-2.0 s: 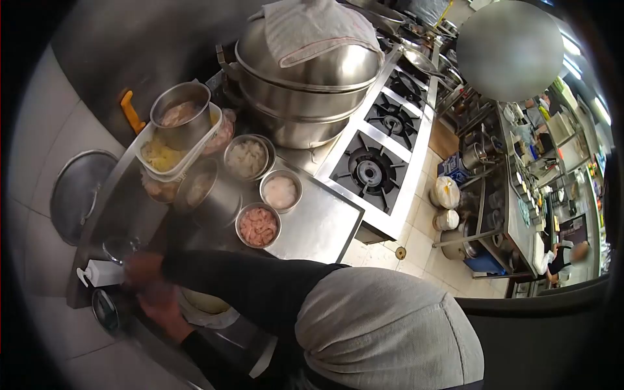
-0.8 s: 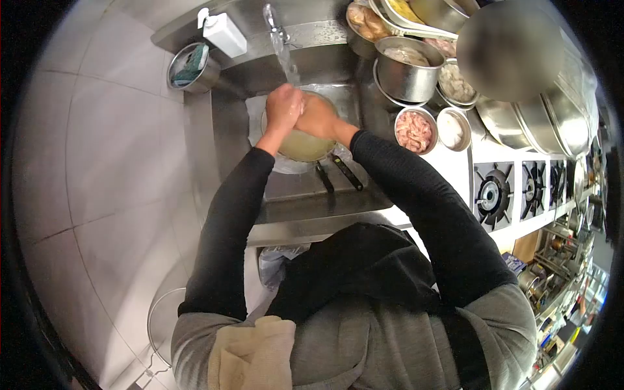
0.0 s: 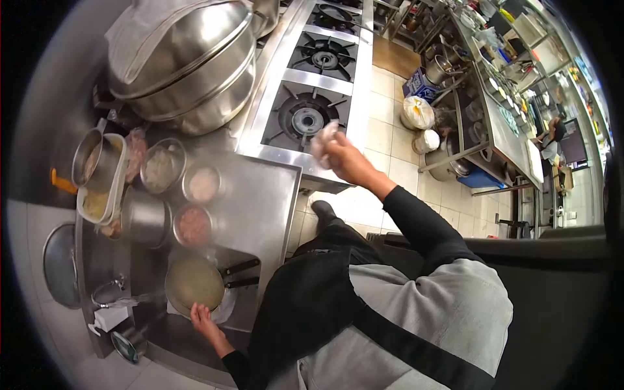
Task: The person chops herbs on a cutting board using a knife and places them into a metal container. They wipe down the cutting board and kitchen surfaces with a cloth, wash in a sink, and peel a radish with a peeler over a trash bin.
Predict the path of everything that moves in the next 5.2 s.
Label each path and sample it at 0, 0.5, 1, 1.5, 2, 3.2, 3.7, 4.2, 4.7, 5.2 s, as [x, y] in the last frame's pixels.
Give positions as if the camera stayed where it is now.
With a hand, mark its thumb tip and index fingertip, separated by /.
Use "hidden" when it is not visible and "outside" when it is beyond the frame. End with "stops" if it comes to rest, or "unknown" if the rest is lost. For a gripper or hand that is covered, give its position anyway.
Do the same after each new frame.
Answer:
pale pink cloth: [325, 143] [352, 81] [355, 109] [365, 40] [361, 29] [328, 85] [255, 123] [293, 158] [363, 55] [372, 101]
left hand: [200, 305]/[195, 301] [251, 287]/[235, 284] [262, 213]/[247, 207] [343, 125]/[333, 124] [371, 136]/[366, 137] [410, 189]/[408, 188] [426, 211]/[423, 211] [434, 204]/[430, 205] [399, 196]/[396, 197] [375, 100]/[362, 98]
right hand: [321, 169]/[316, 150] [360, 89]/[358, 83] [364, 109]/[365, 109] [369, 46]/[366, 43] [363, 31]/[361, 30] [340, 92]/[335, 91] [265, 129]/[260, 128] [293, 156]/[290, 159] [365, 62]/[365, 65] [377, 76]/[363, 86]

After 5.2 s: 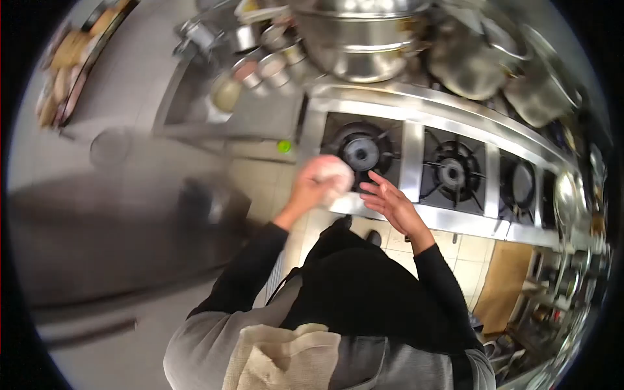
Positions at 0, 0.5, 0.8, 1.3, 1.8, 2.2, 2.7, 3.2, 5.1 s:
teal cloth: outside outside outside outside outside outside [399, 388] [403, 388] outside

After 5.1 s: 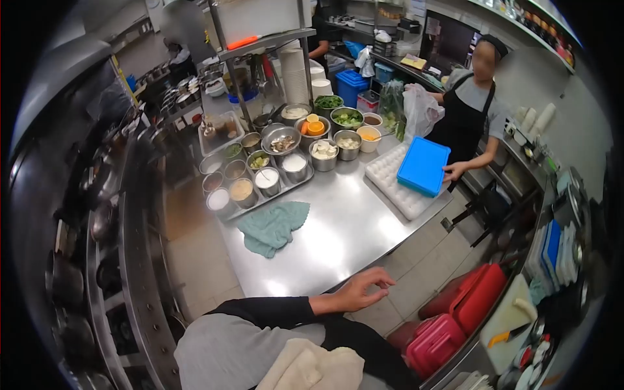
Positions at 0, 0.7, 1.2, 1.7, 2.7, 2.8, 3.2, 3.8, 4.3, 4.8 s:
metal peeler: hidden hidden hidden hidden [417, 351] [410, 360] [415, 372] outside outside [387, 380]
long white radish: [527, 309] [527, 309] [527, 309] [527, 309] [527, 309] [523, 310] [504, 312] outside outside [387, 373]
left hand: [383, 288]/[390, 279] [263, 138]/[262, 135] [273, 123]/[267, 119] [259, 102]/[255, 99] [518, 303]/[523, 294] [520, 307]/[528, 292] [491, 311]/[492, 308] [398, 370]/[391, 369] [376, 362]/[375, 356] [387, 354]/[376, 359]
right hand: [395, 353]/[398, 351] [431, 281]/[433, 278] [423, 299]/[425, 300] [416, 273]/[417, 273] [415, 357]/[411, 361] [408, 363]/[404, 368] [417, 365]/[411, 368] outside outside [386, 372]/[382, 370]

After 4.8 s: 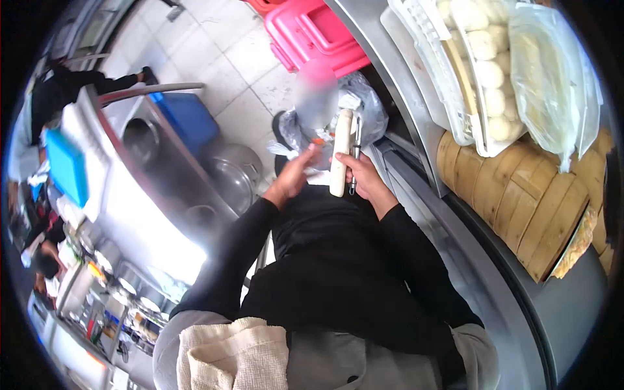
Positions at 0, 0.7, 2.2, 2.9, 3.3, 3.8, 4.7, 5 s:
metal peeler: [356, 151] [334, 165] [339, 159] [319, 198] [345, 149] [332, 177] [332, 156] [313, 198]
long white radish: [341, 152] [303, 175] [299, 202] [298, 196] [294, 204] [305, 186] [295, 206] [300, 196]
left hand: [309, 145]/[320, 151] [296, 163]/[312, 175] [283, 196]/[303, 205] [287, 191]/[300, 201] [279, 201]/[295, 211] [289, 182]/[306, 188] [283, 201]/[299, 209] [289, 187]/[304, 193]
right hand: [339, 157]/[335, 157] [338, 173]/[341, 165] [346, 163]/[352, 164] [321, 199]/[325, 198] [348, 151]/[352, 150] [333, 182]/[335, 178] [336, 160]/[340, 160] [316, 197]/[320, 194]

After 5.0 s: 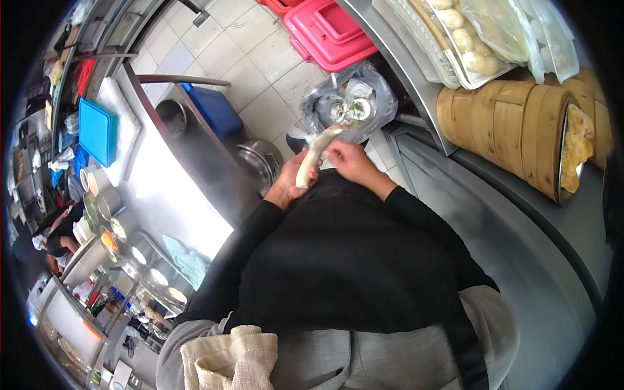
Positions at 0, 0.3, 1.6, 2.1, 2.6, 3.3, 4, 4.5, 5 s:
metal peeler: [326, 154] [344, 122] [346, 126] [343, 135] [345, 130] [350, 126] [338, 132] [348, 133] [341, 135]
long white radish: [314, 154] [307, 157] [307, 162] [301, 167] [303, 169] [302, 164] [309, 162] stops
left hand: [304, 148]/[318, 154] [295, 155]/[311, 160] [300, 155]/[313, 153] [292, 164]/[305, 159] [295, 166]/[308, 161] [299, 159]/[309, 155] [304, 150]/[317, 157] [305, 152]/[318, 161] [301, 156]/[316, 158]
right hand: [329, 151]/[333, 151] [345, 128]/[349, 131] [349, 130]/[352, 132] [347, 138]/[349, 138] [349, 129]/[351, 130] [355, 131]/[359, 133] [342, 135]/[344, 137] [349, 135]/[353, 138] [344, 137]/[348, 139]

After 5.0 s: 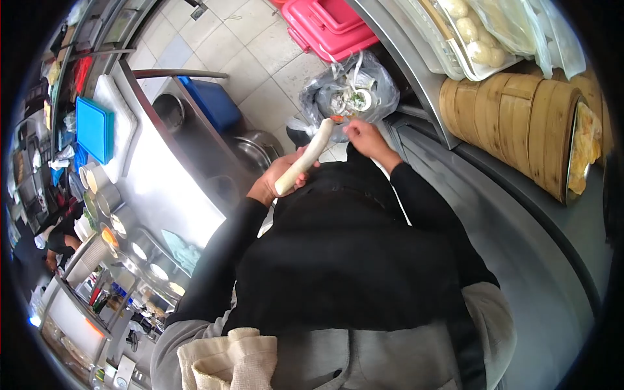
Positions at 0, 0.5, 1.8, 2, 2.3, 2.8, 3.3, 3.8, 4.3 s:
metal peeler: [340, 127] [343, 125] [346, 128] [354, 125] [350, 123] [353, 130] [346, 123] [353, 124] [360, 113]
long white radish: [307, 158] [305, 167] [317, 156] [325, 145] [307, 147] [302, 145] [310, 151] [308, 138] [303, 134]
left hand: [299, 149]/[315, 150] [307, 161]/[316, 152] [320, 165]/[324, 142] [334, 154]/[327, 136] [330, 148]/[323, 129] [320, 152]/[321, 130] [325, 142]/[329, 132] [325, 118]/[330, 118] [278, 135]/[306, 121]
right hand: [344, 129]/[348, 130] [343, 111]/[336, 118] [343, 117]/[335, 120] [351, 113]/[345, 117] [351, 120]/[352, 121] [356, 126]/[359, 129] [348, 123]/[348, 129] [356, 119]/[353, 123] [341, 111]/[341, 107]

